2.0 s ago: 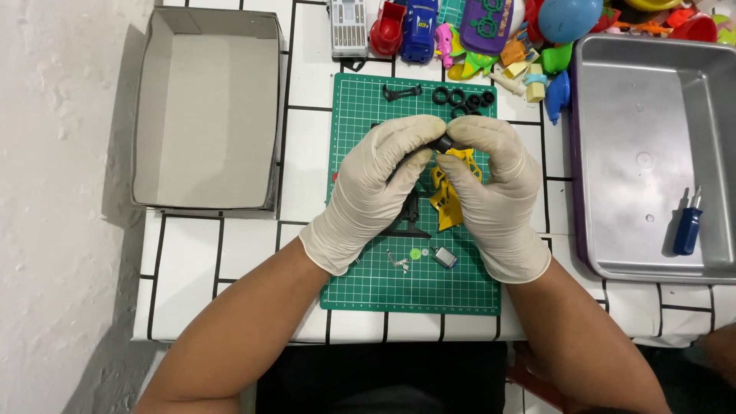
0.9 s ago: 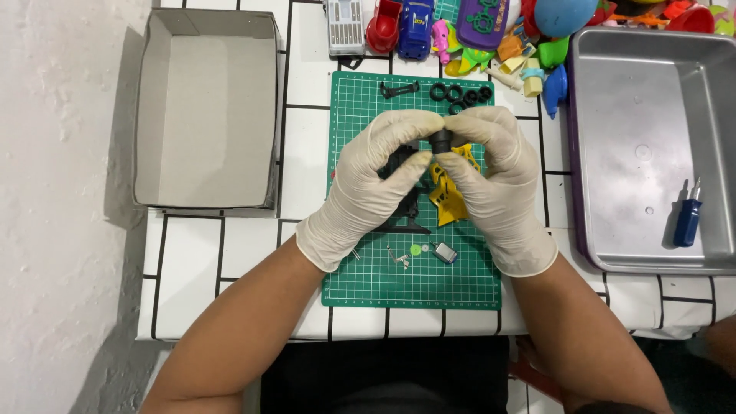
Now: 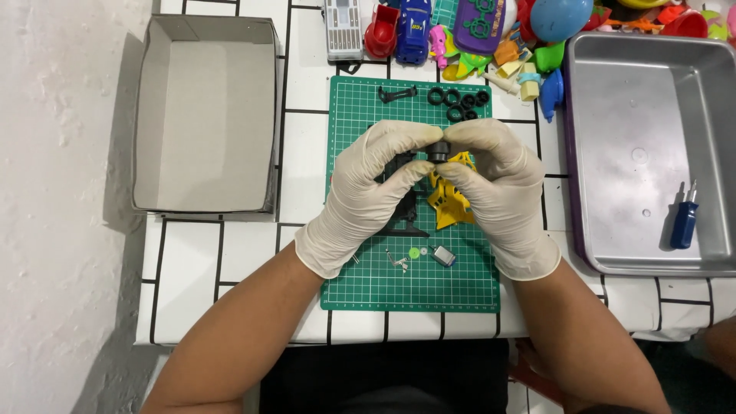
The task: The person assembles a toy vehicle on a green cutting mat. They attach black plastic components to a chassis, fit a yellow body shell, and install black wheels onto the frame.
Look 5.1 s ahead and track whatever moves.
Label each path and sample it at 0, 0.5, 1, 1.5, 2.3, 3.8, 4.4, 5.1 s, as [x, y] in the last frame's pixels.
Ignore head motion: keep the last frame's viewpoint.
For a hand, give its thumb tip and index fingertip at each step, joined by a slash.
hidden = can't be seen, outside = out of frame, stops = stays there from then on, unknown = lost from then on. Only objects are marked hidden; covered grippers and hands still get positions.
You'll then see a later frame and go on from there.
black toy wheel: [438, 151] [435, 152] [434, 152] [430, 144] [463, 119] hidden [437, 118] [437, 118]
black rubber tire: [454, 114] [454, 114] [454, 114] [454, 114] [454, 114] hidden [430, 138] [430, 143]
black wheel rim: [470, 115] [470, 115] [470, 115] [470, 115] hidden [499, 120] [462, 136] [439, 147]
left hand: [442, 163]/[437, 136] [435, 157]/[435, 138] [434, 155]/[435, 138] [424, 147]/[427, 131] [403, 131]/[402, 112] [457, 115]/[453, 115] [429, 140]/[435, 111] [432, 155]/[435, 120]
right hand: [436, 164]/[449, 136] [436, 160]/[446, 139] [434, 159]/[443, 142] [431, 153]/[438, 134] [459, 131]/[464, 106] [483, 123]/[489, 109] [449, 141]/[462, 118] [433, 156]/[451, 134]

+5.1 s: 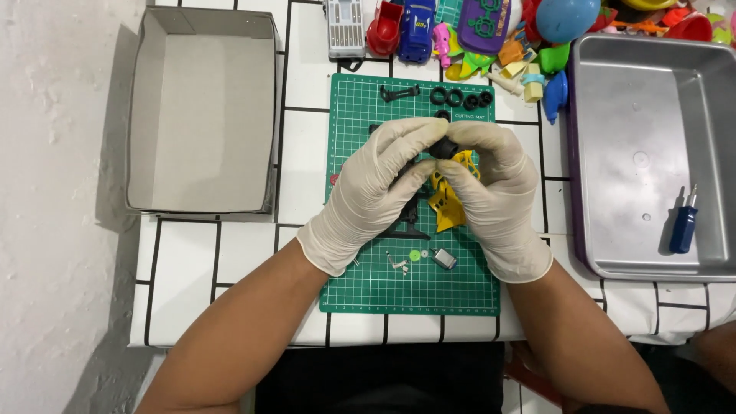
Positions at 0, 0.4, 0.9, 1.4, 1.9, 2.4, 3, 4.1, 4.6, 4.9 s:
black rubber tire: [440, 146] [441, 144] [438, 151] [443, 155] [442, 155] [436, 149] [483, 119] [462, 120] stops
black wheel rim: [449, 149] [445, 151] [441, 159] [443, 163] [442, 157] [436, 149] [483, 119] [462, 120] stops
black rubber tire: [438, 95] [438, 95] [438, 95] [438, 95] [438, 95] [438, 95] [438, 95] [440, 94] [461, 134] [457, 140]
black wheel rim: [485, 99] [485, 99] [485, 99] [485, 99] [485, 99] [485, 99] [485, 99] [504, 96] [473, 136] [463, 143]
left hand: [440, 158]/[445, 122] [449, 162]/[439, 129] [447, 165]/[440, 144] [452, 169]/[445, 144] [449, 162]/[442, 142] [429, 146]/[431, 127] [417, 137]/[420, 115] [425, 96]/[435, 88] [462, 142]/[475, 115] [451, 147]/[465, 115]
right hand: [441, 159]/[460, 136] [427, 157]/[452, 141] [445, 163]/[454, 131] [445, 169]/[454, 144] [444, 164]/[453, 149] [448, 153]/[462, 120] [482, 131]/[488, 107] [499, 104]/[508, 81] [462, 145]/[482, 118] [454, 148]/[475, 120]

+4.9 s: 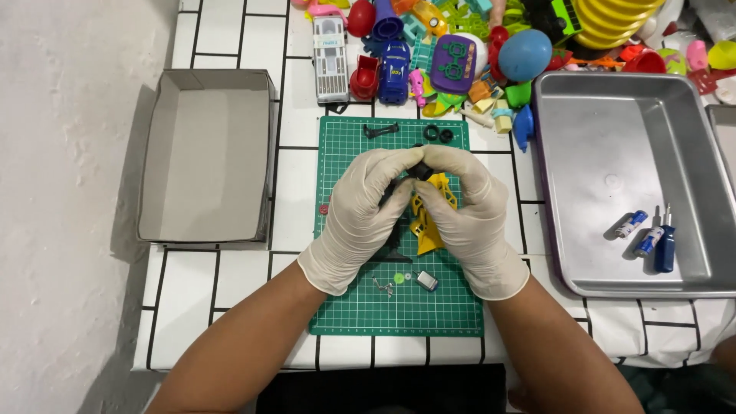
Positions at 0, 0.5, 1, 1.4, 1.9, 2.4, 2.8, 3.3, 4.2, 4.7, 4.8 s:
black rubber tire: [419, 170] [412, 171] [407, 165] [415, 170] [414, 170] [411, 171] [412, 171] [412, 172] [462, 140] [457, 153] [455, 152]
black wheel rim: [424, 173] [404, 172] [396, 172] [406, 176] [403, 176] [401, 175] [404, 173] [401, 172] [456, 142] [459, 156] [459, 156]
left hand: [413, 176]/[420, 149] [406, 171]/[410, 150] [412, 175]/[409, 147] [412, 181]/[411, 153] [414, 180]/[412, 154] [410, 176]/[410, 155] [411, 174]/[411, 152] [411, 174]/[412, 156] [395, 164]/[394, 140] [406, 162]/[416, 157] [417, 154]/[427, 145]
right hand: [416, 177]/[430, 152] [408, 179]/[422, 161] [412, 182]/[429, 144] [418, 184]/[427, 158] [415, 184]/[424, 159] [412, 182]/[421, 158] [416, 182]/[423, 163] [413, 180]/[422, 164] [464, 142]/[469, 129] [466, 145]/[464, 137] [465, 139]/[463, 124]

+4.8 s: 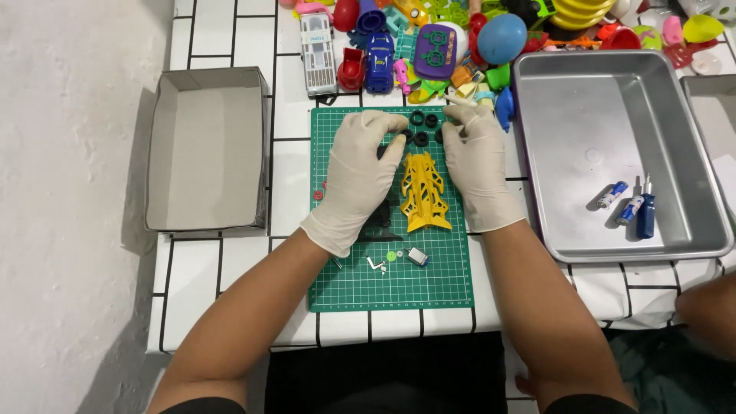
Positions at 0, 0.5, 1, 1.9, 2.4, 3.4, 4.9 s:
black rubber tire: [416, 117] [420, 110] [412, 111] [382, 141] [386, 146] [397, 150] [394, 149]
black wheel rim: [431, 120] [435, 115] [440, 109] [387, 148] [389, 155] [398, 157] [395, 154]
left hand: [400, 135]/[408, 126] [420, 118]/[420, 111] [410, 108]/[415, 97] [388, 144]/[382, 132] [385, 146]/[384, 134] [394, 158]/[393, 137] [387, 149]/[388, 135]
right hand: [448, 121]/[445, 107] [429, 125]/[424, 113] [438, 115]/[440, 93] [383, 152]/[391, 138] [387, 158]/[399, 143] [395, 168]/[410, 146] [394, 164]/[405, 144]

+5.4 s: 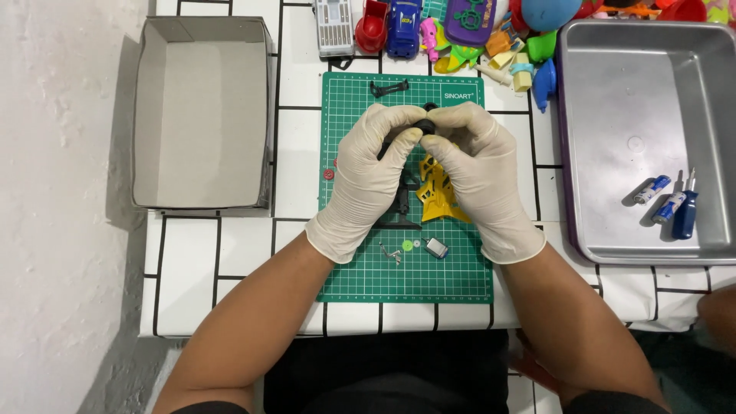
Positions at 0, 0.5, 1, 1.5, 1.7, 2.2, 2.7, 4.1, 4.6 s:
black toy wheel: [430, 108] [430, 108] [430, 108] [430, 108] [430, 108] [430, 108] [430, 108] [455, 91] [455, 97]
black rubber tire: hidden hidden [446, 115] [446, 115] [446, 115] [446, 115] [448, 113] [474, 101] hidden
black wheel rim: hidden hidden [446, 115] [446, 115] [446, 115] [446, 115] [448, 113] [474, 101] hidden
black rubber tire: [424, 127] [449, 106] [468, 87] [459, 91] stops
black wheel rim: [424, 129] [449, 106] [468, 87] [459, 91] stops
left hand: [417, 124]/[421, 109] [414, 126]/[407, 102] [391, 119]/[377, 83] [376, 108]/[367, 75] [376, 108]/[369, 76] [380, 105]/[374, 74] [401, 116]/[403, 96] [442, 52]/[450, 41] [343, 106]/[356, 94]
right hand: [418, 138]/[429, 119] [447, 110]/[456, 86] [470, 89]/[469, 78] [472, 118]/[473, 100] [471, 112]/[472, 95] [464, 111]/[461, 83] [448, 121]/[449, 100] [450, 105]/[469, 73] [450, 108]/[457, 81]

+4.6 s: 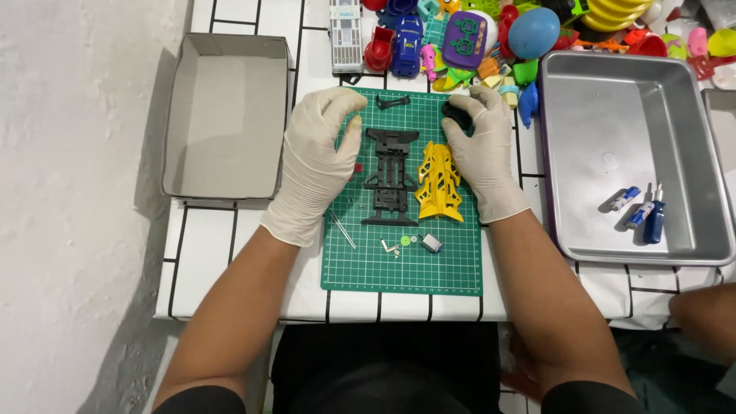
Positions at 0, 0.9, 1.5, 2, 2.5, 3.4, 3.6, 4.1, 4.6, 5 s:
small metal contact strip: [388, 247] [388, 247] [388, 247] [388, 247] [388, 247] [407, 186] [414, 172] [390, 157] [403, 170] [403, 172]
left hand: [353, 112]/[366, 102] [372, 135]/[372, 106] [380, 168]/[386, 97] [358, 177]/[366, 85] [337, 152]/[386, 117] [378, 157]/[385, 145] [399, 178]/[393, 169] [374, 151]/[369, 164] [398, 175]/[388, 180] [395, 168]/[401, 153]
right hand: [445, 122]/[451, 99] [461, 125]/[459, 100] [466, 130]/[459, 95] [450, 126]/[490, 80] [402, 201]/[402, 193] [408, 179]/[409, 177] [418, 166]/[419, 163] [408, 160]/[414, 155] [410, 160]/[411, 161] [404, 165]/[409, 164]

